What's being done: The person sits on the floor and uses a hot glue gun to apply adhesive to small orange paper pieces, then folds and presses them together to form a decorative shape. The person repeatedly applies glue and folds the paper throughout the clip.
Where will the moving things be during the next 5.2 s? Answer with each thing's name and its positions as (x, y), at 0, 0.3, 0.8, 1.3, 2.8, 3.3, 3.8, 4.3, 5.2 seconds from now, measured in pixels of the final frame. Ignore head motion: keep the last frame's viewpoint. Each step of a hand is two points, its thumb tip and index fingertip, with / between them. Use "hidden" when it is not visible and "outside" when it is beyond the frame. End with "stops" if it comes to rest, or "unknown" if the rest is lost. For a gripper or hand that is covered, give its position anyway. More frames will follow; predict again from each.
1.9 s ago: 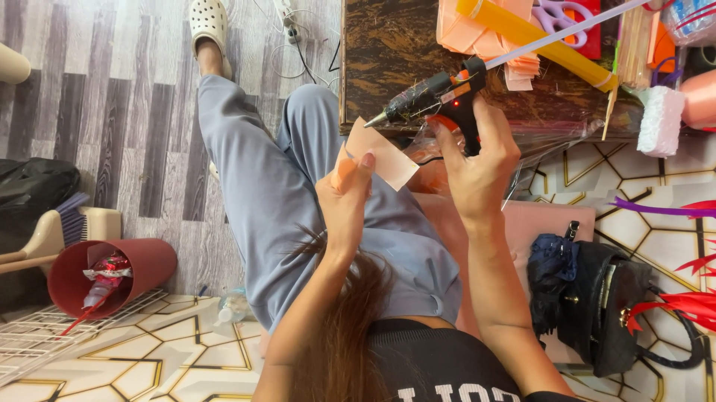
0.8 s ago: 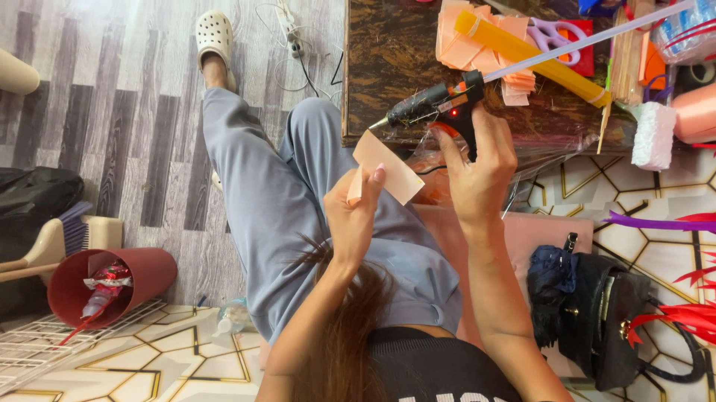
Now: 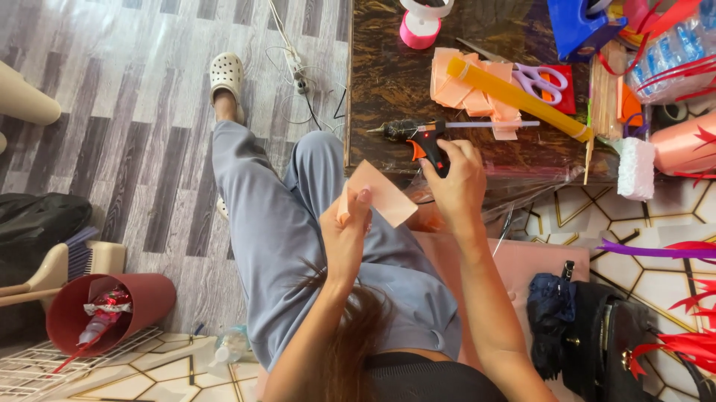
peach paper piece (petal): (383, 194) (386, 200) (403, 217) (403, 226) (395, 243) (396, 230) (397, 233) (397, 224) (397, 199)
left hand: (369, 189)/(366, 226) (375, 190)/(371, 230) (385, 199)/(387, 217) (378, 201)/(387, 202) (389, 201)/(395, 209) (381, 199)/(387, 202) (397, 215)/(381, 187) (395, 211)/(391, 210) (387, 210)/(388, 206)
right hand: (421, 165)/(439, 143) (430, 157)/(441, 143) (393, 199)/(391, 191) (395, 206)/(391, 198) (400, 231)/(392, 228) (398, 226)/(400, 192) (400, 227)/(406, 178) (401, 219)/(411, 175) (413, 214)/(413, 195)

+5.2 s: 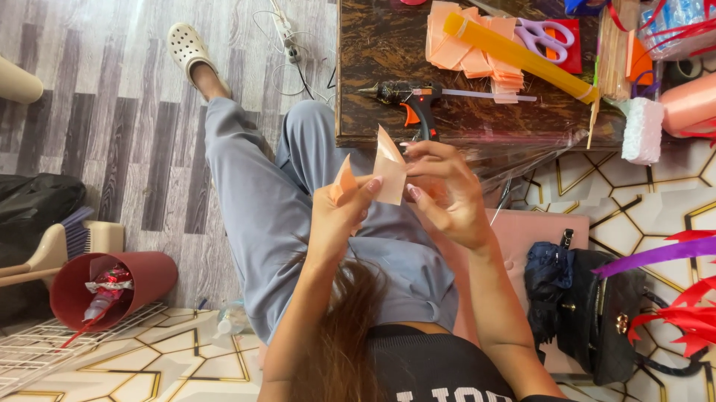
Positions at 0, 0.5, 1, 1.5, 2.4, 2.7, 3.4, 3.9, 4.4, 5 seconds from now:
black hot glue gun: (413, 96) (413, 96) (413, 96) (413, 96) (413, 96) (413, 96) (413, 96) (413, 96) (412, 95) (428, 103)
peach paper piece (petal): (389, 171) (398, 165) (405, 156) (404, 152) (410, 162) (401, 157) (398, 178) (388, 166) (367, 164) (346, 160)
peach paper strip: (343, 181) (350, 189) (361, 204) (355, 205) (356, 202) (358, 199) (360, 210) (355, 188) (334, 188) (318, 183)
left hand: (379, 183)/(381, 179) (386, 190)/(387, 182) (390, 193)/(395, 178) (389, 186)/(389, 178) (387, 182)/(390, 185) (381, 184)/(384, 186) (390, 189)/(381, 201) (393, 185)/(381, 188) (361, 171)/(357, 185) (344, 168)/(344, 181)
right hand: (406, 186)/(405, 166) (397, 194)/(400, 181) (401, 177)/(409, 169) (398, 177)/(406, 170) (394, 174)/(435, 145) (404, 163)/(432, 129) (398, 174)/(418, 135) (404, 160)/(424, 137) (401, 117)/(447, 109) (419, 126)/(445, 118)

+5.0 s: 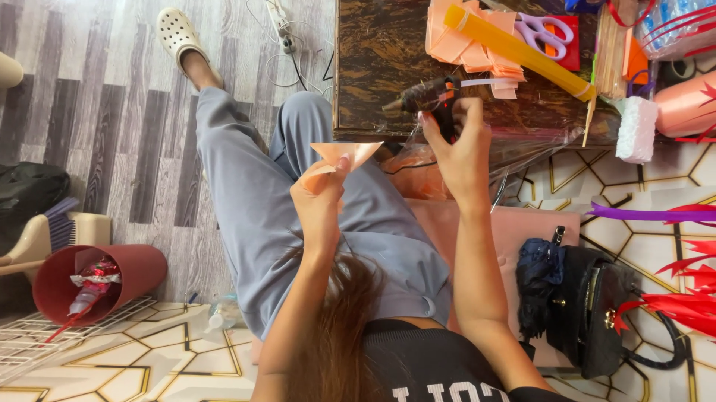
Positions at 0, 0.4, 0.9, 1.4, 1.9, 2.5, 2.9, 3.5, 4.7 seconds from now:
black hot glue gun: (431, 97) (442, 128) (447, 130) (450, 130) (451, 133) (438, 135) (439, 135) (439, 135) (441, 95)
peach paper piece (petal): (347, 154) (357, 161) (366, 166) (367, 165) (374, 169) (377, 171) (377, 170) stops
peach paper strip: (318, 176) (333, 187) (344, 194) (346, 197) (350, 196) (352, 194) (355, 195) (359, 195) (336, 182)
left hand: (344, 162)/(344, 175) (358, 164)/(357, 174) (365, 171)/(364, 174) (366, 174)/(364, 177) (371, 176)/(369, 175) (373, 180)/(369, 171) (363, 189)/(369, 171) (362, 187)/(368, 171) (370, 171)/(365, 187)
right hand: (421, 121)/(447, 112) (435, 147)/(462, 132) (437, 151)/(469, 132) (441, 150)/(476, 133) (435, 153)/(467, 138) (428, 154)/(457, 135) (429, 153)/(458, 134) (431, 151)/(458, 136) (424, 158)/(447, 120)

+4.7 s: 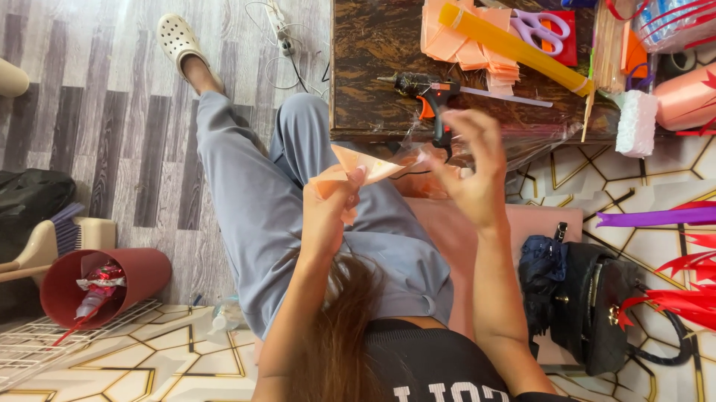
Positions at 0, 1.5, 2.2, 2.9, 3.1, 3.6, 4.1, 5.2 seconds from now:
peach paper piece (petal): (367, 165) (344, 179) (368, 188) (453, 231) (449, 233) (416, 198) (405, 192) (400, 197)
peach paper strip: (330, 182) (317, 188) (346, 197) (398, 212) (409, 217) (363, 202) (359, 218) (353, 234)
left hand: (363, 171)/(360, 186) (345, 177)/(347, 176) (381, 190)/(378, 193) (421, 227)/(433, 201) (435, 231)/(450, 226) (400, 199)/(404, 201) (393, 212)/(394, 226) (404, 223)/(405, 229)
right hand: (418, 156)/(439, 118) (471, 178)/(469, 160) (467, 181)/(465, 169) (565, 220)/(579, 198) (567, 215)/(584, 194) (446, 223)/(445, 221) (417, 231)/(417, 225) (406, 221)/(412, 202)

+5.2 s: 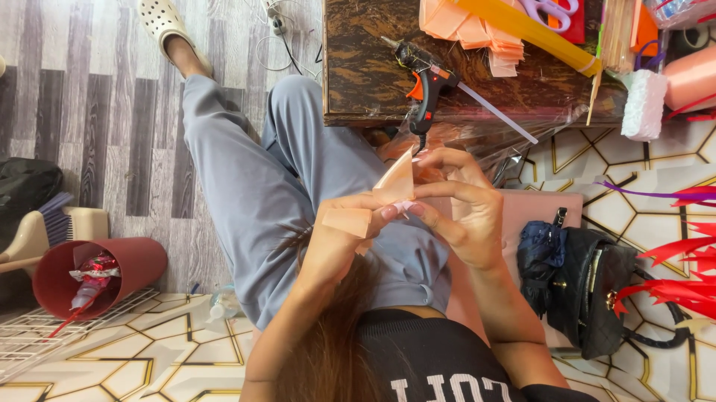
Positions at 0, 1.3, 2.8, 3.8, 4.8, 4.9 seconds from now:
peach paper piece (petal): (396, 182) (387, 174) (368, 187) (367, 190) (449, 137) (476, 131)
peach paper strip: (347, 221) (346, 186) (329, 186) (330, 196) (305, 167) (300, 169)
left hand: (400, 209)/(401, 215) (385, 171)/(384, 173) (358, 171)/(365, 172) (366, 175)/(367, 176) (319, 165)/(340, 152) (317, 167)/(338, 154)
right hand: (401, 206)/(408, 187) (410, 174)/(402, 178) (380, 172)/(369, 166) (372, 179)/(373, 178) (455, 132)/(458, 131) (479, 126)/(481, 125)

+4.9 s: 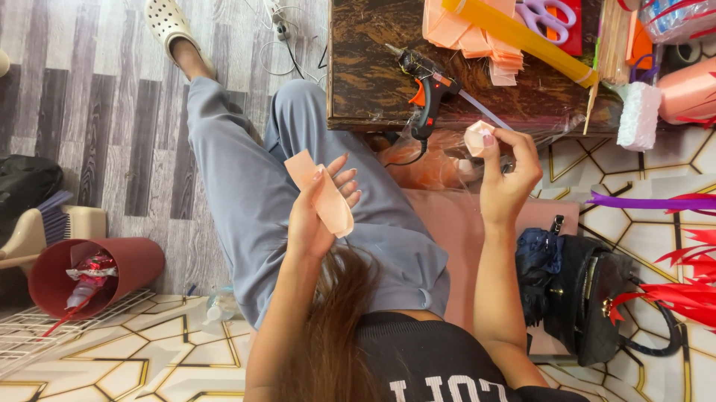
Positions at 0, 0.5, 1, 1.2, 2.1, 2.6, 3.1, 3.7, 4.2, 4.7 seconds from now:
peach paper strip: (304, 172) (299, 170) (300, 170) (300, 170) (303, 169) (305, 175) (311, 175) (314, 182) (302, 187) (301, 189)
peach paper strip: (335, 210) (327, 204) (330, 204) (329, 204) (330, 203) (340, 201) (340, 197) (337, 204) (343, 182) (344, 181)
left hand: (321, 171)/(342, 158) (315, 171)/(336, 158) (317, 169)/(338, 158) (318, 170)/(338, 158) (321, 169)/(341, 159) (331, 168)/(346, 160) (330, 166)/(348, 161) (331, 165)/(339, 155) (329, 171)/(334, 169) (340, 168)/(336, 170)
right hand: (482, 134)/(484, 133) (427, 180)/(430, 157) (439, 192)/(435, 186) (476, 183)/(470, 164) (506, 221)/(504, 213) (553, 201)/(549, 210) (481, 198)/(470, 181) (354, 206)/(359, 205) (351, 178)/(352, 176) (400, 106)/(444, 101)

